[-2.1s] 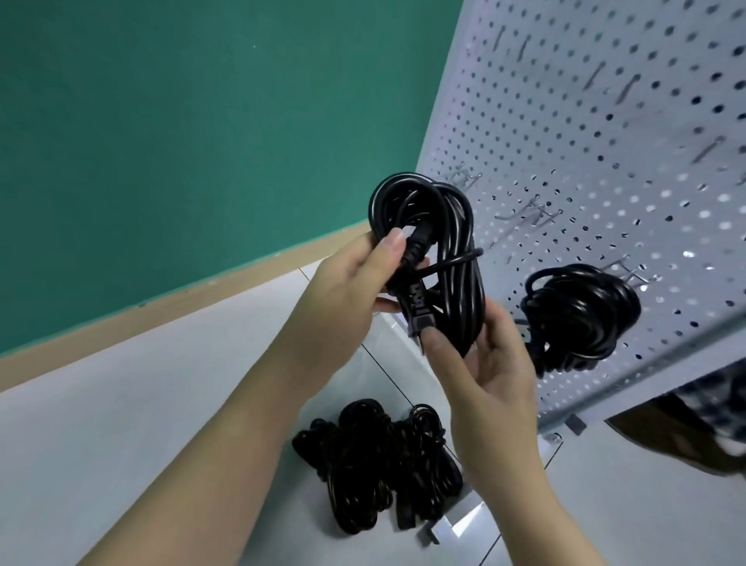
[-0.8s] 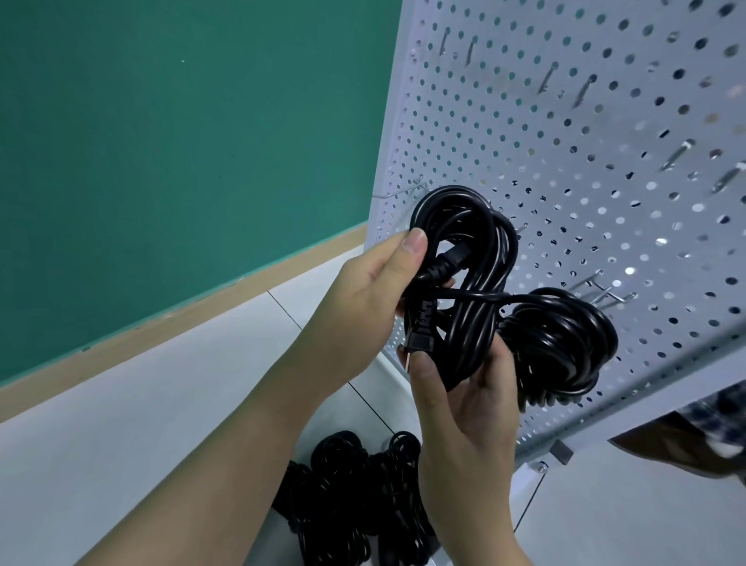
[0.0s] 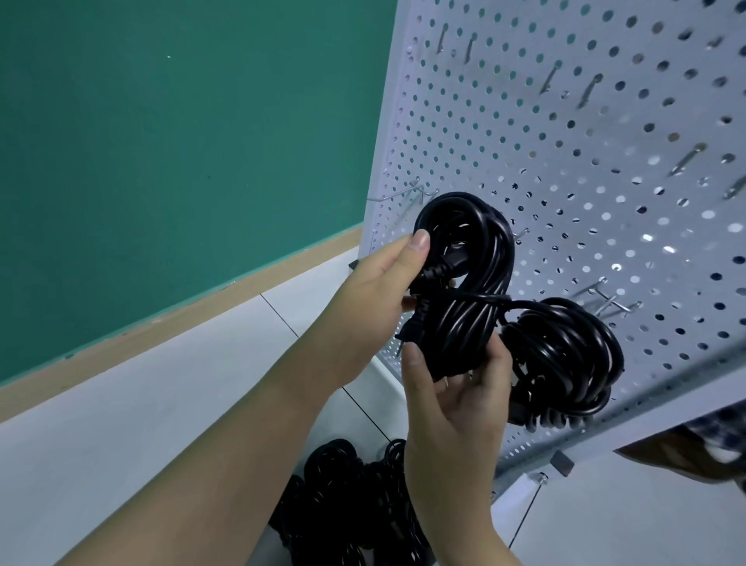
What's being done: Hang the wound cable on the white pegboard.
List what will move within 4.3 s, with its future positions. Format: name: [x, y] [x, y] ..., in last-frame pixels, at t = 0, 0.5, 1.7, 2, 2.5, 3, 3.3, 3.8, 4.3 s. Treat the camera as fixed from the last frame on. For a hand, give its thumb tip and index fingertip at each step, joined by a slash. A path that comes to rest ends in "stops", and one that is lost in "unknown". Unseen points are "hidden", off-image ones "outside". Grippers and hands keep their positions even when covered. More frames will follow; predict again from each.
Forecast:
coiled black power cable: [460, 284] [460, 278] [459, 262] stops
coiled black power cable: [323, 537] [323, 537] [323, 537] [321, 533] [301, 556] [255, 541] [237, 473] hidden hidden
left hand: [421, 237]/[457, 250] [422, 238]/[458, 247] [261, 517]/[274, 530] [284, 536]/[292, 540] [273, 544]/[281, 524] [178, 508]/[212, 497] outside/[194, 489] unknown
right hand: [408, 357]/[452, 315] [408, 333]/[436, 313] [322, 538]/[338, 505] [313, 562]/[333, 516] outside/[296, 538] outside/[238, 550] outside/[230, 513] unknown

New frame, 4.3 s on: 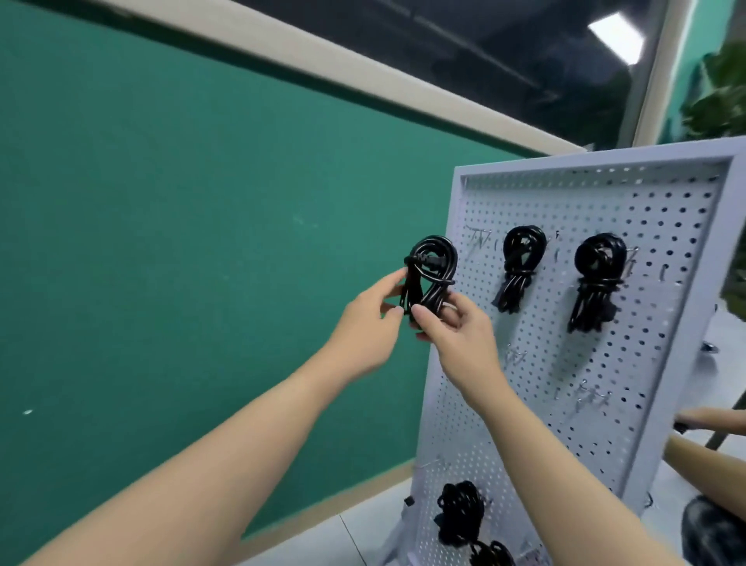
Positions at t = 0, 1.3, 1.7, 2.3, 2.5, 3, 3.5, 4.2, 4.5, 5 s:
coiled black power cable: [428, 278] [465, 243] [467, 246] hidden hidden hidden hidden hidden hidden hidden
coiled black power cable: outside outside outside outside outside outside outside outside [382, 537] [404, 481]
left hand: [393, 309]/[407, 268] [424, 273]/[448, 246] [420, 281]/[450, 260] outside outside outside outside outside [377, 522]/[388, 522] [394, 466]/[408, 470]
right hand: [417, 313]/[421, 299] [443, 257]/[455, 259] [449, 274]/[462, 275] outside outside outside outside outside [383, 565]/[376, 546] [395, 505]/[396, 493]

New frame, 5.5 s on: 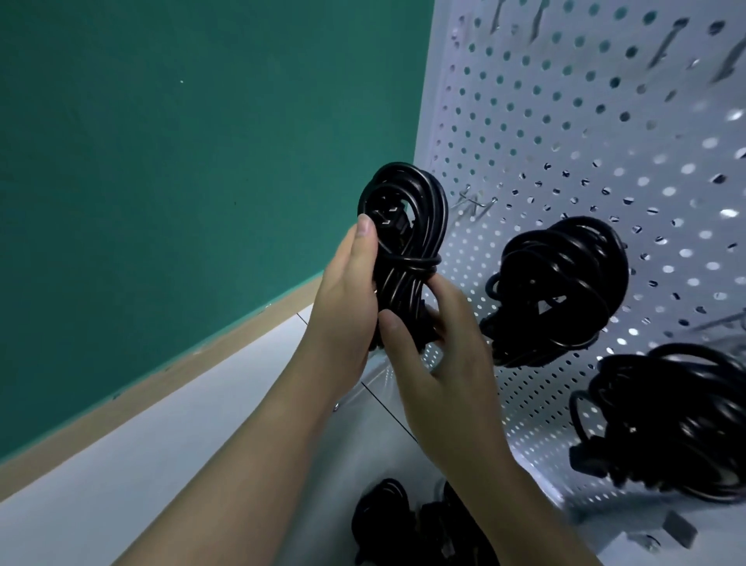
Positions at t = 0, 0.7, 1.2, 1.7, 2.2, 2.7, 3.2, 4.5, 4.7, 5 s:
coiled black power cable: [402, 254] [427, 258] [439, 259] [433, 253] stops
coiled black power cable: [385, 524] [385, 524] [385, 524] [385, 524] [390, 542] outside outside hidden hidden hidden
left hand: [368, 219]/[405, 223] [392, 223]/[432, 236] [411, 233]/[439, 242] [304, 444]/[327, 434] outside/[380, 546] outside unknown
right hand: [388, 316]/[403, 278] [408, 312]/[431, 275] [417, 335]/[453, 284] [426, 513]/[420, 481] outside outside unknown

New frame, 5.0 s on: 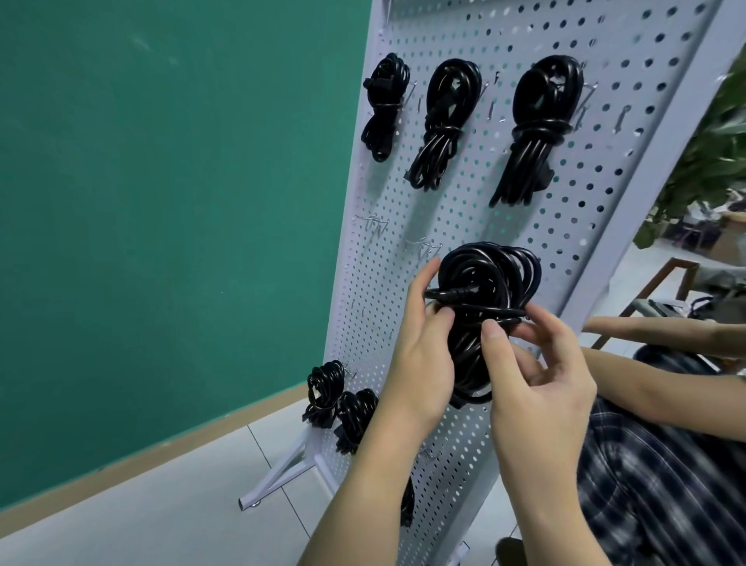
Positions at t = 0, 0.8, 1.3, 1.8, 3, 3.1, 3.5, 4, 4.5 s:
coiled black power cable: [485, 315] [490, 321] [495, 325] [478, 331] stops
coiled black power cable: hidden hidden hidden hidden outside outside [256, 511] [343, 285] [390, 267]
left hand: [449, 307]/[451, 264] [448, 320]/[456, 280] [458, 322]/[469, 298] [400, 341]/[423, 342] outside outside [246, 510]/[252, 504] [331, 287]/[337, 276] [370, 270]/[375, 228]
right hand: [491, 326]/[519, 301] [491, 329]/[519, 305] [488, 334]/[523, 311] [488, 386]/[515, 364] outside outside [264, 523]/[259, 524] [336, 331]/[331, 325] [368, 288]/[369, 282]

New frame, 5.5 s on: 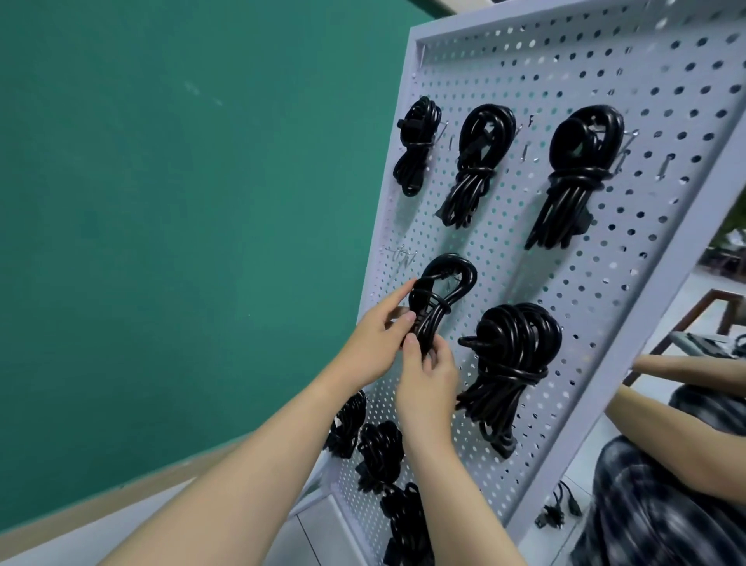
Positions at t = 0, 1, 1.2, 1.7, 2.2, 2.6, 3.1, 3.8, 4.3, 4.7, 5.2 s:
small coiled black power cable: outside outside outside outside outside [286, 552] [333, 311] [372, 271] [376, 275] stops
left hand: [407, 312]/[415, 278] [283, 460]/[280, 428] [285, 542]/[286, 508] outside outside outside/[287, 558] [313, 339]/[322, 313] [346, 292]/[360, 273] [351, 296]/[366, 278] stops
right hand: [411, 335]/[425, 327] outside outside outside outside [289, 565]/[292, 548] [328, 323]/[339, 305] [368, 282]/[380, 272] [373, 286]/[385, 273] stops

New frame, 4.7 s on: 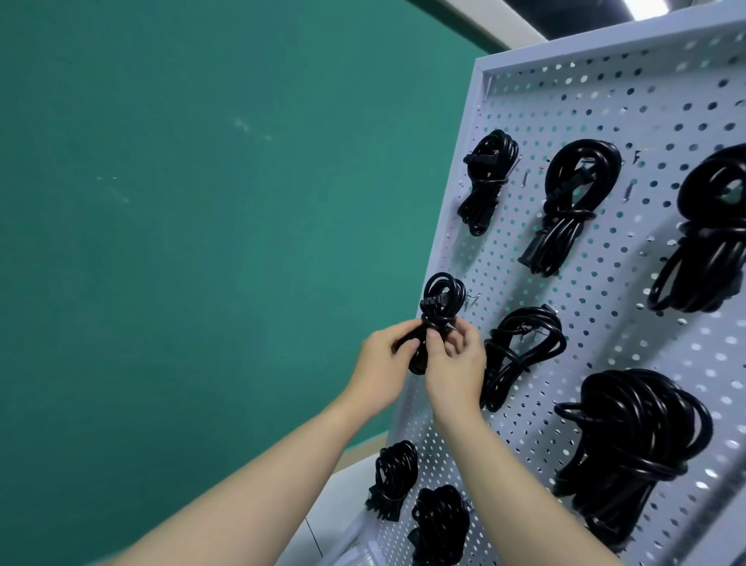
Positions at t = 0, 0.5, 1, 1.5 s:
left hand: [409, 341]/[422, 322] [411, 339]/[425, 319] [420, 347]/[434, 330] [357, 395]/[369, 369]
right hand: [434, 333]/[446, 316] [433, 332]/[447, 315] [445, 336]/[456, 323] [426, 355]/[451, 328]

